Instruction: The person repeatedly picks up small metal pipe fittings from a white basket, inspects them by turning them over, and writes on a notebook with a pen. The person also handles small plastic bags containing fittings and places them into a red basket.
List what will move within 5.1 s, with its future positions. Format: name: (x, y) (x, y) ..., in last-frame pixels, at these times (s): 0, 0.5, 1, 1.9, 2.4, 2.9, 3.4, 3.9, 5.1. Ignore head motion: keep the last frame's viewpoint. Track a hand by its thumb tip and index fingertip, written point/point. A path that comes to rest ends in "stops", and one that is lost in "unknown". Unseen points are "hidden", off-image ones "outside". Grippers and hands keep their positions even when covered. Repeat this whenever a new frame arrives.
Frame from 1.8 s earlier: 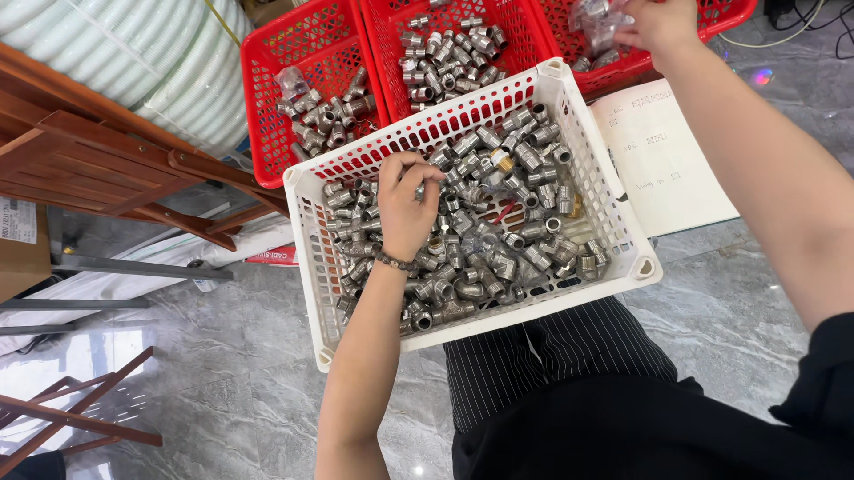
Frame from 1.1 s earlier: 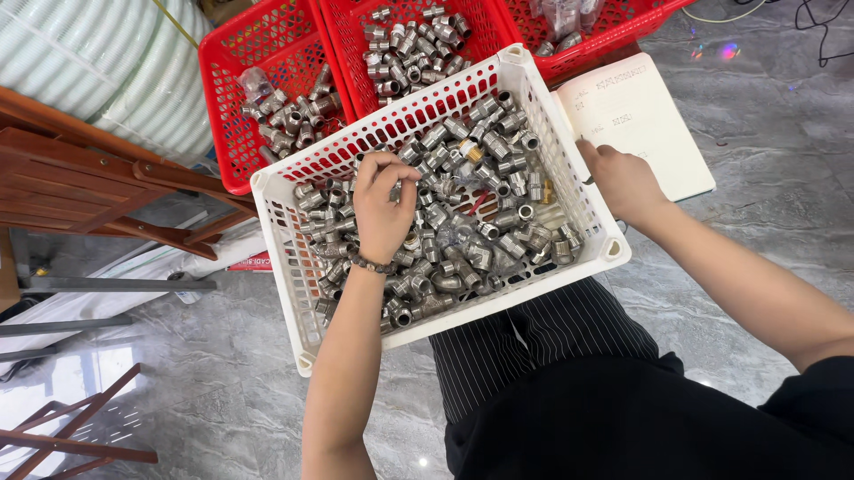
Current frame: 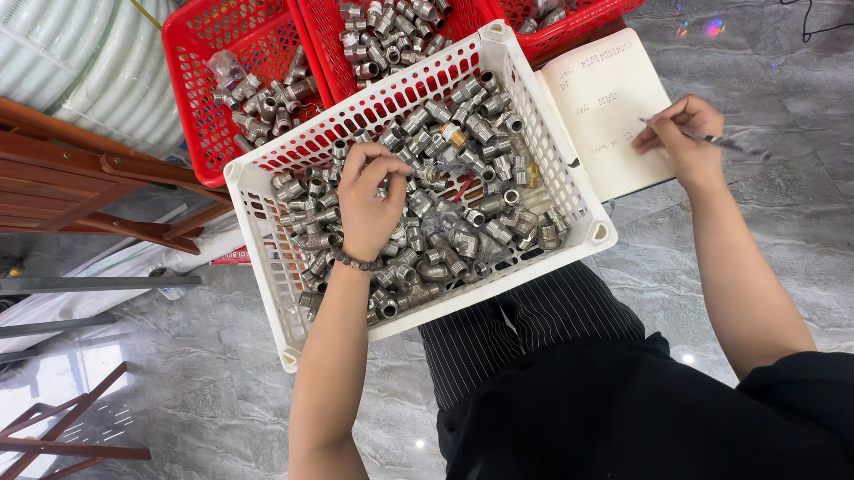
metal fitting in clear plastic bag: (447, 219) (447, 219) (447, 219) (447, 219) (451, 217) (450, 212) (425, 177) (438, 163) (440, 164)
left hand: (398, 169)/(410, 173) (402, 172)/(415, 176) (402, 175)/(414, 177) (449, 212)/(457, 204) (450, 221)/(452, 193) (453, 225)/(458, 193) (446, 185)/(424, 141) (421, 170)/(417, 139) (412, 166)/(409, 143)
right hand: (642, 120)/(649, 125) (633, 116)/(647, 137) (643, 125)/(654, 143) (579, 150)/(560, 132) (573, 162)/(559, 129) (575, 133)/(573, 108) (437, 197)/(440, 154) (457, 171)/(455, 141) (464, 163)/(454, 136)

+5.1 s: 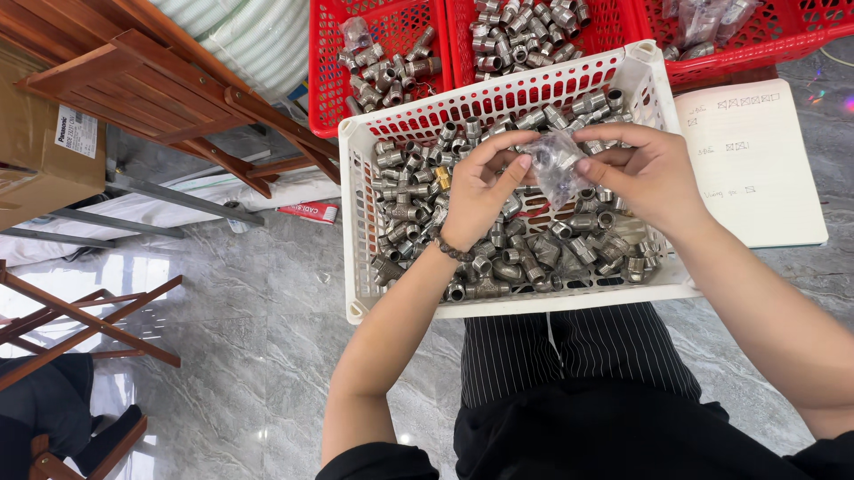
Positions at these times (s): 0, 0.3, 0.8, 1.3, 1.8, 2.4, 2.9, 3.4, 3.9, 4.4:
metal fitting in clear plastic bag: (555, 164) (562, 157) (566, 149) (564, 153) (568, 147) (570, 157) outside (724, 21) (711, 32) (711, 32)
left hand: (524, 160)/(529, 137) (537, 175)/(533, 141) (536, 173)/(528, 163) (539, 171)/(543, 170) (532, 169)/(527, 162) (529, 168)/(520, 169) (537, 179)/(537, 177) (530, 176)/(533, 173) (533, 177)/(537, 173) (535, 178)/(541, 176)
right hand: (574, 170)/(572, 142) (584, 160)/(585, 135) (582, 175)/(581, 139) (570, 175)/(577, 148) (577, 166)/(580, 150) (581, 179)/(579, 158) outside (712, 24)/(713, 29) (644, 203)/(656, 175) (676, 211)/(673, 198)

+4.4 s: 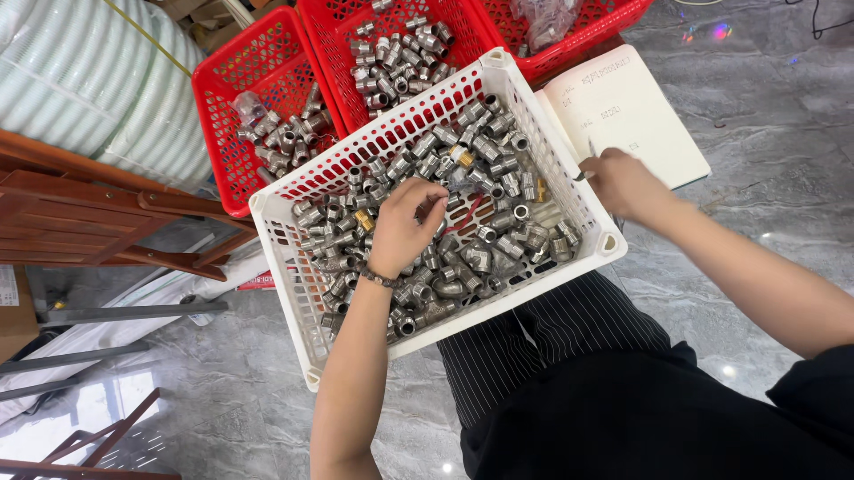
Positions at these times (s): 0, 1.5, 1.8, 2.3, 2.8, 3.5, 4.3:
black pen: (592, 151) (698, 142) (698, 136) hidden hidden hidden hidden
silver metal elbow fitting: hidden hidden hidden hidden hidden (438, 183) (411, 155)
left hand: (441, 200)/(446, 196) (451, 210)/(454, 207) (440, 204)/(443, 201) (433, 211)/(436, 210) (424, 230)/(433, 229) (444, 216)/(445, 203) (399, 183)/(382, 154)
right hand: (585, 185)/(580, 173) (635, 138)/(648, 157) (624, 119)/(635, 131) (582, 161)/(565, 156) (571, 118)/(556, 120) (404, 177)/(390, 176) (418, 151)/(406, 129)

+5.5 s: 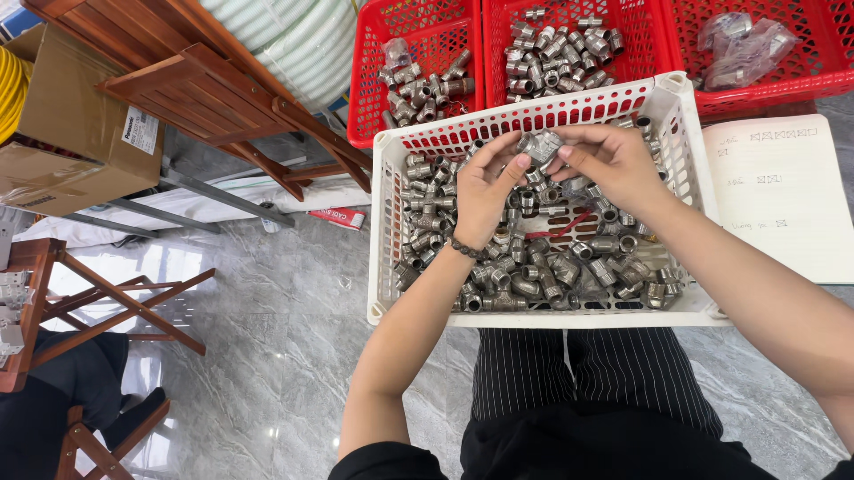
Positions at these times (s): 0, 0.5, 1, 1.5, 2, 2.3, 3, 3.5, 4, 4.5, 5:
black pen: hidden hidden hidden hidden hidden hidden hidden hidden hidden (758, 207) outside
silver metal elbow fitting: (542, 147) (547, 145) (546, 147) (544, 150) (544, 146) (583, 103) (729, 73) hidden hidden hidden hidden
left hand: (521, 160)/(515, 136) (534, 171)/(531, 145) (536, 176)/(536, 152) (527, 169)/(516, 133) (529, 168)/(511, 132) (522, 157)/(502, 122) (524, 156)/(520, 131) (524, 159)/(525, 137) (523, 161)/(527, 140) (526, 164)/(531, 148) (530, 168)/(536, 150)
right hand: (556, 155)/(548, 138) (571, 136)/(553, 129) (559, 150)/(556, 139) (553, 166)/(562, 140) (551, 166)/(553, 134) (594, 107)/(598, 104) (747, 31)/(753, 51) (682, 184)/(675, 170) (693, 225)/(695, 211) (726, 202)/(742, 177) (823, 195)/(823, 199)

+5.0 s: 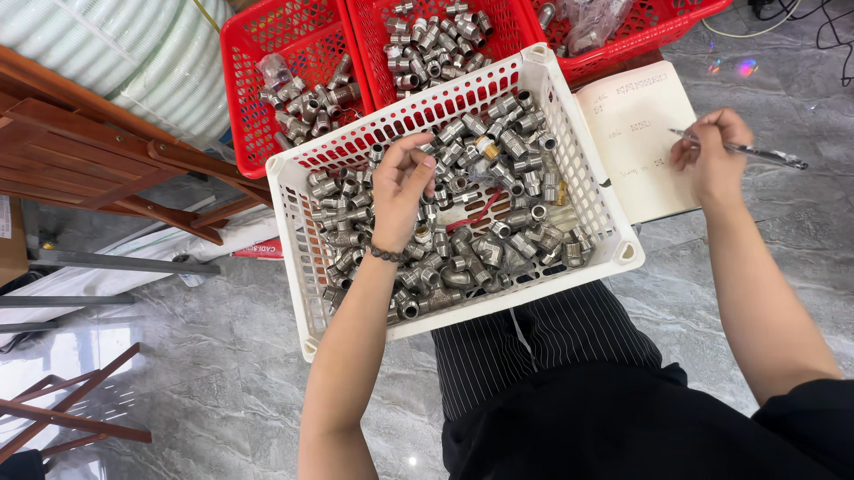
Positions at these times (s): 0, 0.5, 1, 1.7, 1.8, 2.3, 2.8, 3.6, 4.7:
black pen: (741, 149) (747, 162) (745, 162) (745, 163) (763, 162) (619, 216) (619, 216) hidden hidden
silver metal elbow fitting: hidden hidden hidden hidden hidden hidden hidden (476, 180) (435, 136)
left hand: (431, 163)/(432, 144) (436, 166)/(439, 148) (438, 167)/(441, 151) (440, 169)/(443, 155) (438, 169)/(442, 155) (449, 175)/(458, 165) (488, 235)/(491, 218) (467, 187)/(465, 171) (429, 162)/(413, 143)
right hand: (687, 131)/(688, 134) (679, 152)/(692, 165) (674, 152)/(686, 165) (676, 161)/(689, 170) (686, 144)/(699, 160) (621, 159)/(599, 154) (611, 174)/(598, 151) (446, 126)/(438, 114) (442, 161)/(448, 125)

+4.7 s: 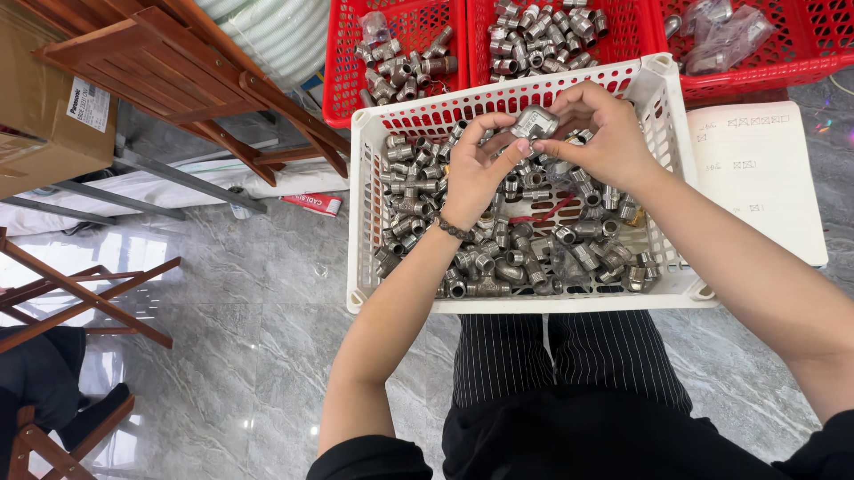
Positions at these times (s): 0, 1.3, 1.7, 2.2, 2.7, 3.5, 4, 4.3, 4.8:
silver metal elbow fitting: (535, 125) (531, 123) (534, 132) (532, 129) (532, 134) (529, 135) (534, 127) (538, 127) (625, 23)
right hand: (533, 152)/(550, 116) (544, 131)/(537, 116) (543, 135)/(529, 123) (543, 137)/(530, 123) (534, 162)/(529, 125) (535, 156)/(530, 124) (543, 138)/(537, 125) (552, 129)/(540, 133) (641, 34)/(636, 33)

